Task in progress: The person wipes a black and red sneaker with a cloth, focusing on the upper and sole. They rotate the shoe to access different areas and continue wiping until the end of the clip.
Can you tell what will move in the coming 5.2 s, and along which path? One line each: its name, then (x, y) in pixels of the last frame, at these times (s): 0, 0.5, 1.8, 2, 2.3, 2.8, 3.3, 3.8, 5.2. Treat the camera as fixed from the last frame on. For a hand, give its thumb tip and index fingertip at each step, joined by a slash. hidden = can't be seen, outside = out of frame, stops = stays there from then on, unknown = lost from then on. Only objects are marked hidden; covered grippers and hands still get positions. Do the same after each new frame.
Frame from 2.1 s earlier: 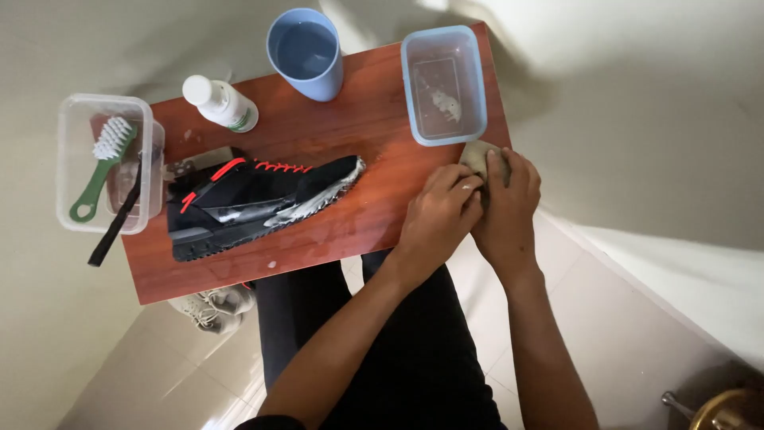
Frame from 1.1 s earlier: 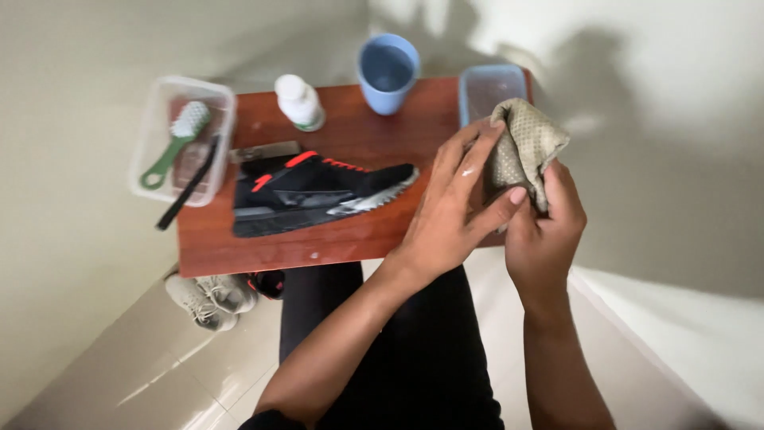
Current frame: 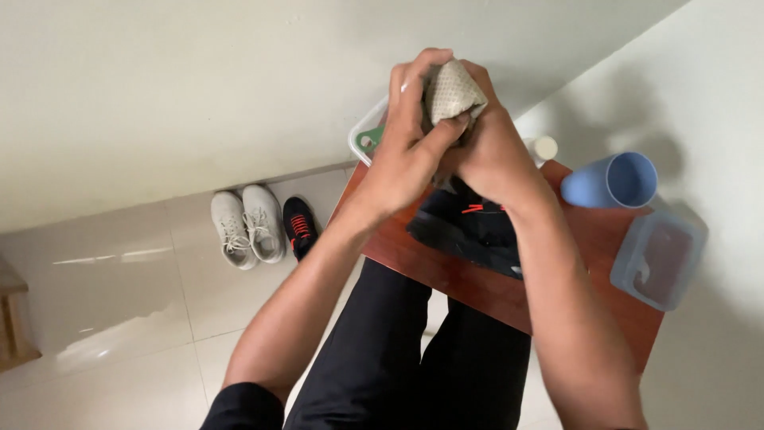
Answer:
beige cloth: (452, 96) (458, 174) (434, 82) (465, 90) (470, 106) (513, 148) (584, 221) (699, 325) (665, 329)
left hand: (458, 119)/(453, 56) (463, 93)/(446, 95) (450, 59)/(424, 42) (460, 78)/(441, 68) (430, 85)/(440, 72) (484, 136)/(478, 112) (572, 219)/(569, 190) (701, 331)/(730, 301) (523, 302)/(564, 240)
right hand: (434, 150)/(441, 66) (425, 132)/(423, 108) (432, 117)/(450, 78) (445, 113)/(471, 49) (495, 97)/(481, 71) (572, 134)/(553, 121) (716, 253)/(717, 223) (670, 310)/(693, 273) (643, 327)/(694, 307)

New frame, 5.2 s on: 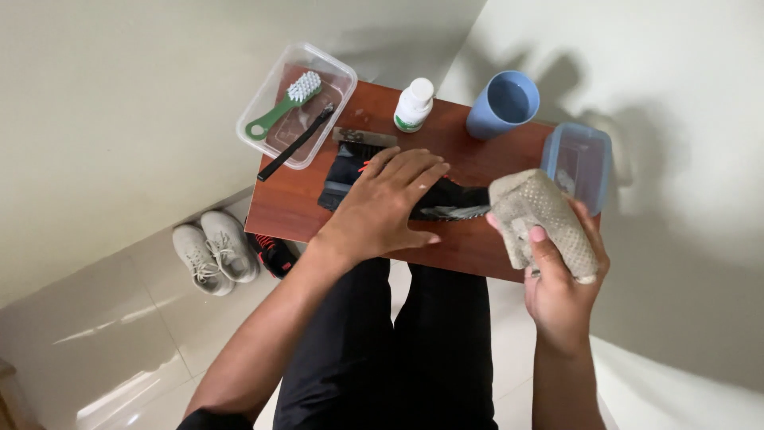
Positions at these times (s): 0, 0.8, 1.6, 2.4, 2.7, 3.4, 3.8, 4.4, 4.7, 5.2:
beige cloth: (540, 222) (499, 237) (476, 228) (508, 248) (461, 241) (456, 242) (497, 251) (443, 242) (523, 242) (451, 236)
black sneaker with red laces: (406, 191) (407, 207) stops
left hand: (433, 239)/(446, 169) (450, 245)/(453, 193) (433, 236)/(442, 199) (430, 236)/(434, 197) (428, 232)/(434, 199) (426, 234)/(437, 200) (426, 238)/(429, 195) (422, 235)/(430, 199) (422, 232)/(425, 201) (425, 242)/(437, 201)
right hand: (521, 227)/(558, 193) (501, 247)/(498, 224) (480, 235)/(467, 226) (515, 258)/(519, 232) (478, 262)/(461, 241) (471, 254)/(459, 239) (499, 265)/(505, 241) (449, 251)/(442, 234) (523, 245)/(531, 219) (460, 245)/(449, 235)

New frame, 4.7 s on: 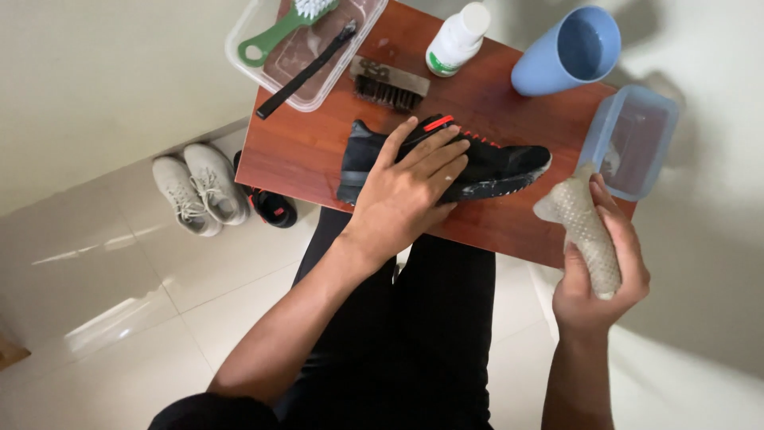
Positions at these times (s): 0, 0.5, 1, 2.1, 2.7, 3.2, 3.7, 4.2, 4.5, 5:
beige cloth: (581, 227) (490, 209) (493, 214) (578, 207) (544, 196) (600, 203) (543, 196) (548, 208) (585, 201) (553, 201)
black sneaker with red laces: (437, 167) (440, 164) (445, 165) (457, 166) (453, 168) (453, 169) (453, 166) (447, 168) stops
left hand: (451, 197)/(462, 162) (453, 210)/(477, 163) (471, 211)/(483, 171) (488, 202)/(498, 162) (459, 200)/(474, 160) (457, 205)/(475, 156) (453, 202)/(466, 157) (453, 204)/(466, 158) (449, 201)/(460, 163) (452, 205)/(466, 160)
right hand: (580, 230)/(598, 200) (500, 220)/(487, 207) (502, 227)/(498, 205) (567, 211)/(588, 190) (541, 201)/(546, 185) (593, 206)/(608, 191) (539, 205)/(546, 189) (553, 222)/(551, 204) (610, 212)/(590, 187) (550, 214)/(555, 184)

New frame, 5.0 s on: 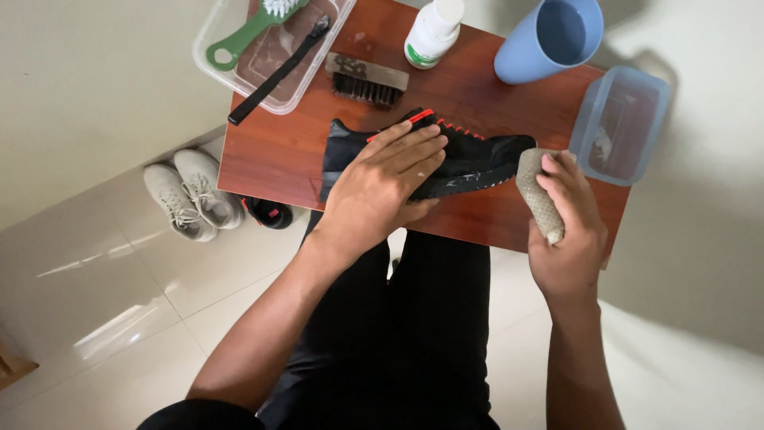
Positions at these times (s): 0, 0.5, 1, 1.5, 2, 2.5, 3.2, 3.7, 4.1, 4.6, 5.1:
beige cloth: (540, 191) (529, 195) (515, 200) (465, 203) (459, 222) (558, 229) (507, 230) (497, 213) (508, 242) (516, 242) (563, 214)
left hand: (438, 201)/(448, 154) (436, 200)/(447, 155) (436, 203)/(446, 156) (432, 204)/(445, 157) (428, 205)/(447, 156) (455, 202)/(467, 161) (491, 195)/(492, 171) (484, 222)/(491, 138) (499, 300)/(507, 215) (490, 242)/(503, 193) (471, 232)/(470, 139)
right hand: (538, 205)/(540, 174) (525, 208)/(525, 184) (514, 209)/(509, 187) (463, 213)/(453, 198) (458, 233)/(454, 215) (566, 239)/(584, 221) (635, 245)/(559, 176) (496, 253)/(515, 211) (522, 248)/(521, 239) (537, 270)/(534, 196) (570, 231)/(593, 194)

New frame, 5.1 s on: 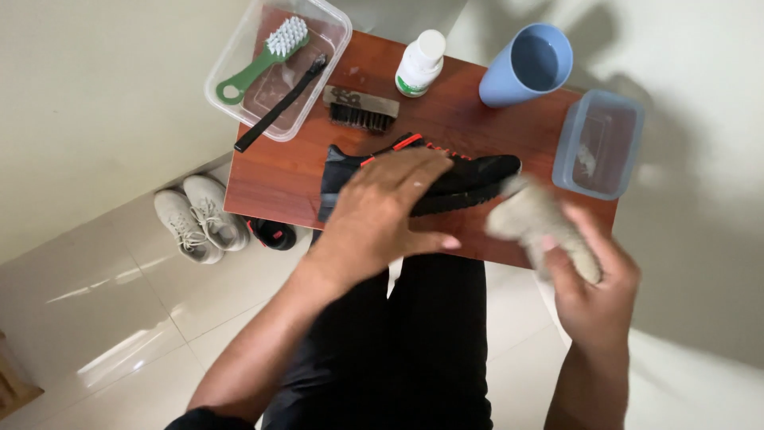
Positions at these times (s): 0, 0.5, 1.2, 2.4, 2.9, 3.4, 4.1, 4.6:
beige cloth: (540, 227) (506, 202) (488, 210) (556, 220) (483, 203) (510, 258) (600, 264) (569, 245)
black sneaker with red laces: (415, 182) (413, 177) (406, 183) (411, 185) (428, 182) (427, 187) (540, 226) (508, 238)
left hand: (454, 247)/(447, 161) (418, 223)/(428, 179) (420, 226)/(432, 184) (422, 224)/(429, 183) (426, 221)/(436, 181) (472, 226)/(472, 174) (499, 233)/(487, 180) (464, 235)/(462, 172)
right hand: (546, 243)/(566, 208) (514, 234)/(507, 197) (493, 229)/(481, 213) (567, 247)/(564, 216) (474, 236)/(457, 211) (511, 278)/(513, 262) (604, 281)/(636, 259) (565, 261)/(605, 226)

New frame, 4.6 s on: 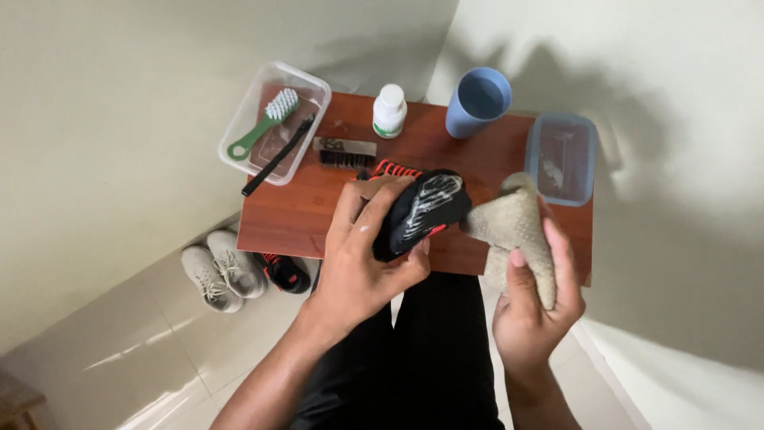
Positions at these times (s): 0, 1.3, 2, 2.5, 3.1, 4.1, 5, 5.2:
beige cloth: (517, 236) (488, 213) (477, 204) (491, 207) (595, 239) (496, 254) (523, 217) (514, 212)
black sneaker with red laces: (409, 209) (399, 217) (401, 219) (409, 217) (416, 209) (417, 184) (403, 187) (399, 192)
left hand: (421, 233)/(408, 181) (460, 240)/(439, 184) (462, 238)/(453, 180) (485, 236)/(469, 174) (472, 222)/(450, 166) (462, 188)/(441, 138) (415, 207)/(400, 131) (414, 223)/(405, 145)
right hand: (515, 250)/(544, 217) (498, 224)/(489, 203) (478, 239)/(453, 232) (486, 258)/(462, 251) (616, 264)/(659, 240) (514, 282)/(532, 251) (536, 242)/(551, 189) (518, 245)/(545, 179)

